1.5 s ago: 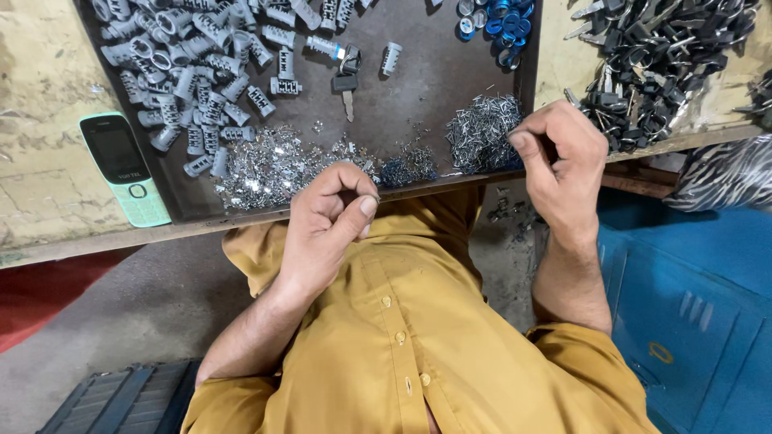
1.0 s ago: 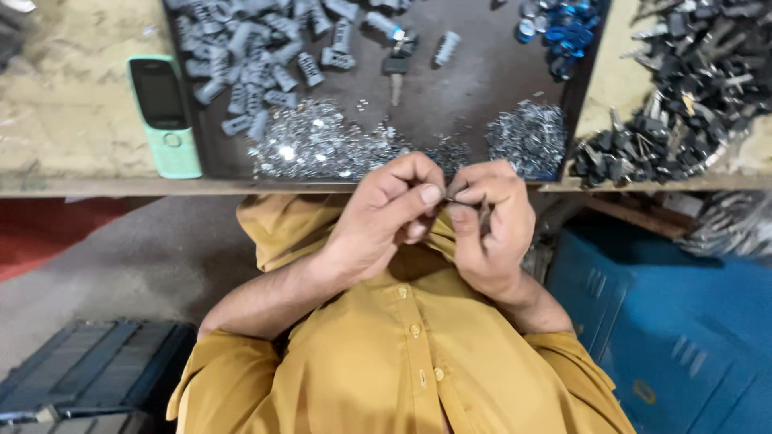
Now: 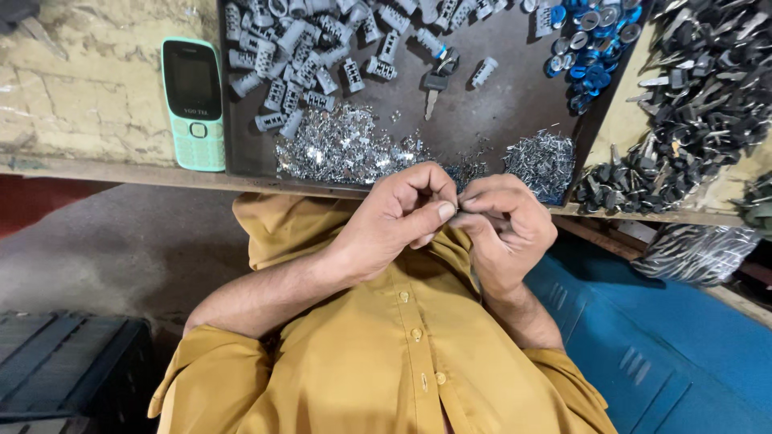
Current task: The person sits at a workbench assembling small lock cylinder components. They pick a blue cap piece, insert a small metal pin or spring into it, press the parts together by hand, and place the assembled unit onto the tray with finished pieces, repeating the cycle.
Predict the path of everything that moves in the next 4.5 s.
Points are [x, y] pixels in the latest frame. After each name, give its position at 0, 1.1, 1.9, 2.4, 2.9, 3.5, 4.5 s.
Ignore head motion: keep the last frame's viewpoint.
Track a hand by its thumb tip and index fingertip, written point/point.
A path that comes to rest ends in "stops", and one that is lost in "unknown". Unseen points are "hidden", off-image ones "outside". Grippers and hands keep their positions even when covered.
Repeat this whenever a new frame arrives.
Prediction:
grey lock cylinder: [484, 72] [460, 194] [449, 216] [448, 209] [443, 195] hidden hidden
blue lock cap: hidden hidden hidden hidden hidden [593, 77] [444, 199]
left hand: [451, 207]/[448, 209] [445, 201]/[439, 203] [436, 219]/[422, 215] [435, 208]/[418, 209] [425, 216]/[437, 204] [405, 190]/[407, 182] [434, 208]/[429, 202]
right hand: [452, 209]/[471, 204] [467, 196]/[481, 172] [447, 208]/[456, 202] [447, 205]/[459, 197] [432, 199]/[456, 186] [579, 82]/[586, 68] [447, 208]/[447, 189]

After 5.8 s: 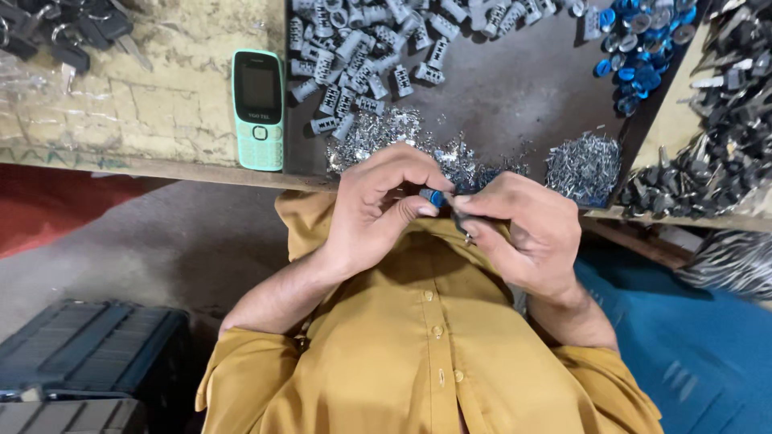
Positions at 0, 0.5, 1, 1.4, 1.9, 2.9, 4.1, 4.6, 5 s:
grey lock cylinder: [428, 195] [430, 202] [432, 208] [443, 214] [432, 211] [457, 233] [438, 237] [439, 258] hidden
blue lock cap: [437, 199] [441, 204] [444, 208] [456, 216] [443, 215] [465, 237] [453, 238] [443, 250] hidden
black keys with blue-capped cylinder: [462, 222] [464, 223] [456, 217] [470, 208] [524, 213] [520, 213] [467, 244] [464, 239] hidden
left hand: [438, 203]/[443, 186] [440, 234]/[459, 217] [442, 218]/[445, 192] [448, 221]/[452, 204] [427, 217]/[446, 203] [449, 229]/[468, 228] [449, 247]/[450, 227] [414, 191]/[386, 136] [405, 160]/[400, 154]
right hand: [466, 218]/[469, 201] [464, 229]/[471, 194] [461, 206]/[452, 162] [471, 208]/[459, 180] [455, 248]/[472, 206] [441, 260]/[473, 217] [427, 293]/[442, 179] [451, 243]/[445, 225] [455, 151]/[463, 115]

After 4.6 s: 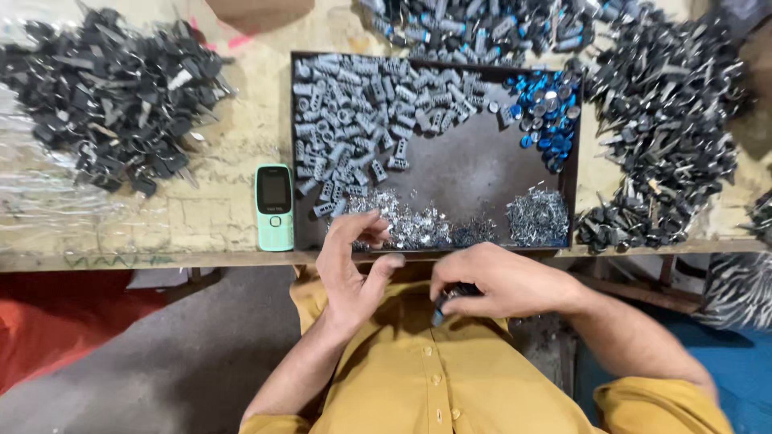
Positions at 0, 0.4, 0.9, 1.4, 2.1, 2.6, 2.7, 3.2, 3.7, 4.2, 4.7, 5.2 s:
left hand: [402, 253]/[374, 213] [394, 233]/[388, 227] [402, 242]/[398, 235] [422, 260]/[403, 245] [442, 291]/[439, 287] [444, 284]/[442, 280] [442, 285]/[437, 278] [440, 274]/[428, 272] [437, 274]/[427, 272] [465, 262]/[461, 263] [471, 267]/[466, 270] [470, 267]/[465, 269]
right hand: [446, 300]/[438, 284] [430, 216]/[430, 188] [409, 225]/[402, 218] [427, 248]/[419, 238] [448, 286]/[453, 276] [451, 282]/[460, 271] [451, 283]/[460, 269] [497, 227]/[491, 208] [511, 193]/[516, 189] [481, 259]/[483, 256] [483, 261]/[487, 261] [498, 252]/[501, 234]

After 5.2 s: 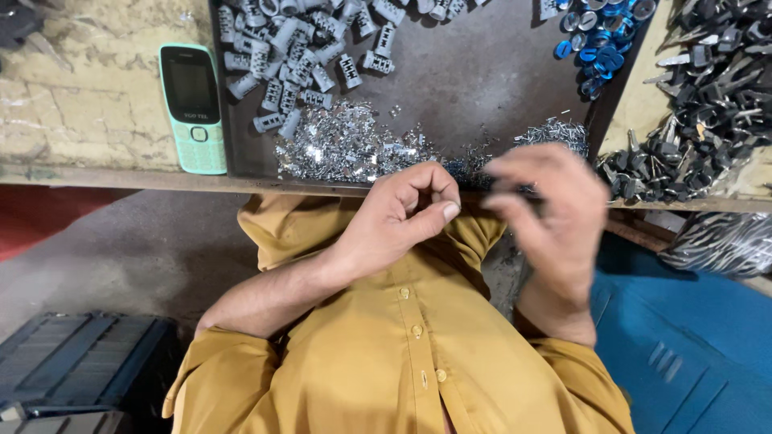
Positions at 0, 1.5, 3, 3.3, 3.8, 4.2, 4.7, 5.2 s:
grey lock cylinder: [378, 63] [378, 63] [425, 100] [432, 182] [440, 197] [435, 205] [444, 190] hidden
left hand: [454, 209]/[448, 209] [457, 196]/[454, 202] [410, 181]/[402, 187] [414, 186]/[410, 189] [429, 196]/[419, 197] [432, 204]/[409, 202] [432, 216]/[439, 197] [411, 186]/[408, 178]
right hand: [491, 193]/[499, 173] [468, 198]/[483, 198] [446, 100]/[439, 83] [439, 177]/[434, 160] [434, 187]/[456, 177] [444, 190]/[454, 189] [433, 197]/[460, 194] [572, 77]/[573, 57]

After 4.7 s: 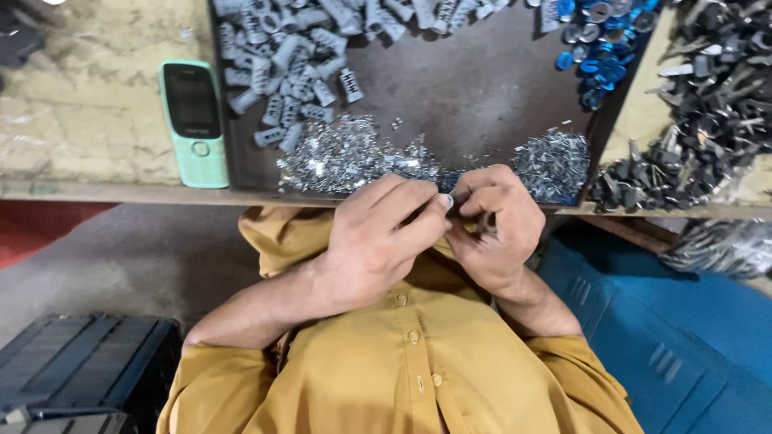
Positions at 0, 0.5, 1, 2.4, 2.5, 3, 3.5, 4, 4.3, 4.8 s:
grey lock cylinder: [445, 201] hidden hidden hidden hidden [416, 184] [418, 171] [431, 185] [423, 199] hidden
blue lock cap: [563, 60] [564, 61] [458, 194] hidden hidden [430, 183] [429, 171] [440, 185] [434, 201] [425, 195]
black-headed keys on ring: hidden hidden hidden hidden hidden [575, 171] [662, 157] [505, 194] [482, 203] [442, 189]
left hand: [433, 227]/[440, 208] [412, 195]/[409, 189] [436, 219]/[429, 209] [432, 227]/[445, 167] [435, 224]/[444, 208] [424, 192]/[419, 172] [418, 172]/[421, 159] [426, 186]/[439, 172] [428, 197]/[433, 180] [414, 198]/[426, 175]
right hand: [434, 205]/[461, 204] [573, 85]/[574, 67] [472, 201]/[475, 192] [414, 235]/[438, 205] [413, 227]/[436, 209] [577, 184]/[590, 159] [668, 172]/[690, 144] [515, 199]/[496, 186] [484, 207]/[477, 191] [443, 197]/[438, 194]

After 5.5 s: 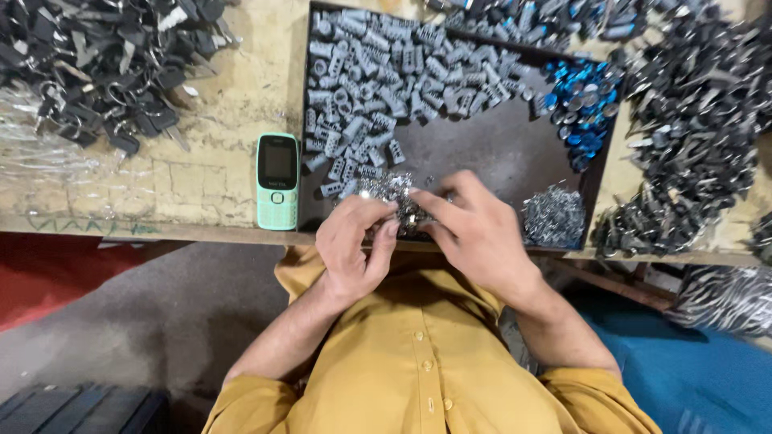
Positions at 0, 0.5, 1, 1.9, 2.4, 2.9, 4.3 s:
left hand: [391, 217]/[389, 206] [415, 250]/[403, 228] [438, 278]/[438, 276] [462, 257]/[457, 258] [471, 258]/[468, 261] [475, 263]/[470, 265] [455, 259]/[450, 259]
right hand: [423, 223]/[416, 196] [434, 235]/[427, 212] [445, 277]/[456, 271] [482, 253]/[485, 249] [489, 255]/[491, 253] [490, 263]/[491, 256] [554, 181]/[559, 177]

